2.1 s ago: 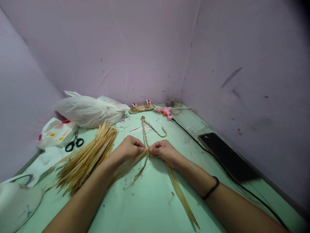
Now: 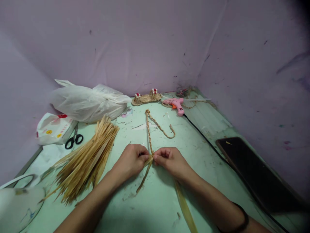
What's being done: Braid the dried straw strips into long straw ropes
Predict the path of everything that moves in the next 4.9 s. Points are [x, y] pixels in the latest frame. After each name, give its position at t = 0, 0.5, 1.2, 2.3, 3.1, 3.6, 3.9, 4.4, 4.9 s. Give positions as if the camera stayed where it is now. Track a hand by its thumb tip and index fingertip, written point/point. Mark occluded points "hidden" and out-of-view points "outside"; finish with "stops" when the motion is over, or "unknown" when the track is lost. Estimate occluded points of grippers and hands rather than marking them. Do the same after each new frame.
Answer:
braided straw rope: [150, 141] [150, 141] [149, 141] [149, 141] [151, 143] [149, 144] [148, 143] [147, 145] [146, 147]
long dried straw strip: [148, 162] [149, 162] [149, 161] [123, 184] [159, 208] [183, 201] [181, 198] [179, 205] outside
left hand: [147, 156]/[149, 160] [148, 161]/[150, 163] [145, 161]/[148, 165] [146, 160]/[146, 162] [155, 165]/[155, 166] [152, 164]/[155, 167] [151, 163]/[148, 165] [148, 162]/[149, 166] [149, 166]/[147, 166]
right hand: [153, 158]/[154, 161] [154, 158]/[154, 162] [153, 158]/[154, 161] [151, 160]/[153, 162] [154, 161]/[157, 163] [152, 162]/[157, 165] [151, 161]/[154, 162] [157, 165]/[160, 169] [151, 172]/[151, 178]

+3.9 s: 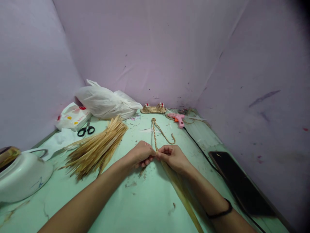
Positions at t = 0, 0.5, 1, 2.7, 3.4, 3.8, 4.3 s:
long dried straw strip: [178, 188] [176, 194] [187, 218] hidden [180, 200] hidden hidden
left hand: [155, 157]/[153, 158] [152, 157]/[152, 160] [154, 157]/[153, 157] [159, 173]/[162, 172] [151, 160]/[150, 161] [152, 161]/[151, 163] [154, 161]/[152, 162]
right hand: [156, 155]/[157, 157] [161, 159]/[163, 162] [156, 162]/[154, 168] [154, 156]/[156, 158] [156, 159]/[154, 161] [155, 166]/[152, 173] [161, 150]/[161, 156]

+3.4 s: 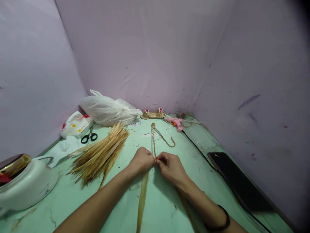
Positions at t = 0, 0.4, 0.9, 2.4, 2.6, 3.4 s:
left hand: [153, 164]/[152, 164] [154, 163]/[153, 165] [156, 163]/[154, 164] [161, 184]/[167, 185] [159, 162]/[155, 170] [155, 165]/[154, 166]
right hand: [158, 162]/[156, 163] [157, 168]/[155, 175] [162, 152]/[162, 158] [157, 162]/[159, 163] [157, 161]/[159, 162] [157, 161]/[158, 165]

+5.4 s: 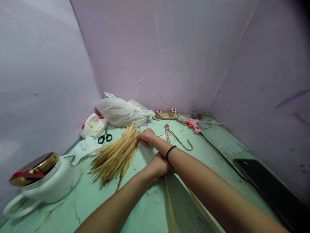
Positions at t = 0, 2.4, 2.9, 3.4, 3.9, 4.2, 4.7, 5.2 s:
braided straw rope: [169, 137] [166, 135] [167, 141] [168, 149] [174, 147] stops
long dried straw strip: hidden hidden hidden [202, 148] [191, 173] [201, 175] [201, 184] [203, 187]
left hand: [180, 166]/[176, 157] [173, 171]/[174, 169] unknown

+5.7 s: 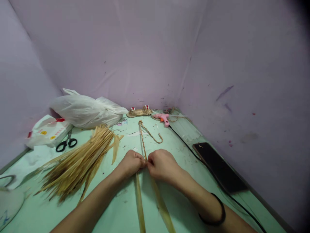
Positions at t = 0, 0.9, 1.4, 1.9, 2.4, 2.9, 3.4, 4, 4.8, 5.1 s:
braided straw rope: [143, 144] [143, 144] [142, 145] [142, 145] [142, 145] [143, 145] [143, 146] [141, 147] stops
long dried straw strip: [162, 204] [143, 200] [137, 203] hidden hidden hidden hidden hidden hidden hidden
left hand: [144, 166]/[143, 169] [147, 164]/[141, 169] [141, 169]/[137, 176] [149, 167]/[144, 175] [145, 165]/[144, 169] [143, 169]/[143, 171] [143, 168]/[143, 169] [139, 172]/[138, 176] [153, 184]/[157, 183] [140, 166]/[141, 170]
right hand: [151, 165]/[151, 168] [142, 165]/[149, 165] [145, 164]/[148, 162] [146, 164]/[147, 164] [147, 167]/[146, 164] [151, 168]/[150, 172] [147, 163]/[150, 168] [145, 169]/[146, 169] [142, 170]/[144, 169] [146, 171]/[147, 170]

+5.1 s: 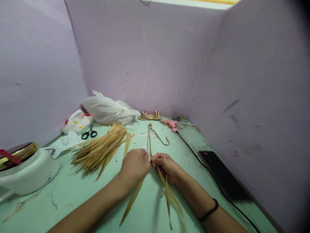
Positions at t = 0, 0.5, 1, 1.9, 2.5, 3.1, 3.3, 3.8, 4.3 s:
left hand: [148, 157]/[148, 162] [150, 165]/[148, 166] [150, 164]/[146, 165] [147, 165]/[145, 169] [156, 170]/[153, 175] [149, 168]/[147, 172] [146, 168]/[146, 170] [150, 168]/[148, 169] [151, 168]/[147, 169]
right hand: [153, 163]/[154, 163] [153, 164]/[153, 163] [153, 170]/[152, 173] [150, 161]/[154, 166] [149, 165]/[151, 166] [152, 165]/[151, 170] [155, 167]/[153, 170] [149, 176]/[150, 179] [151, 165]/[153, 168]

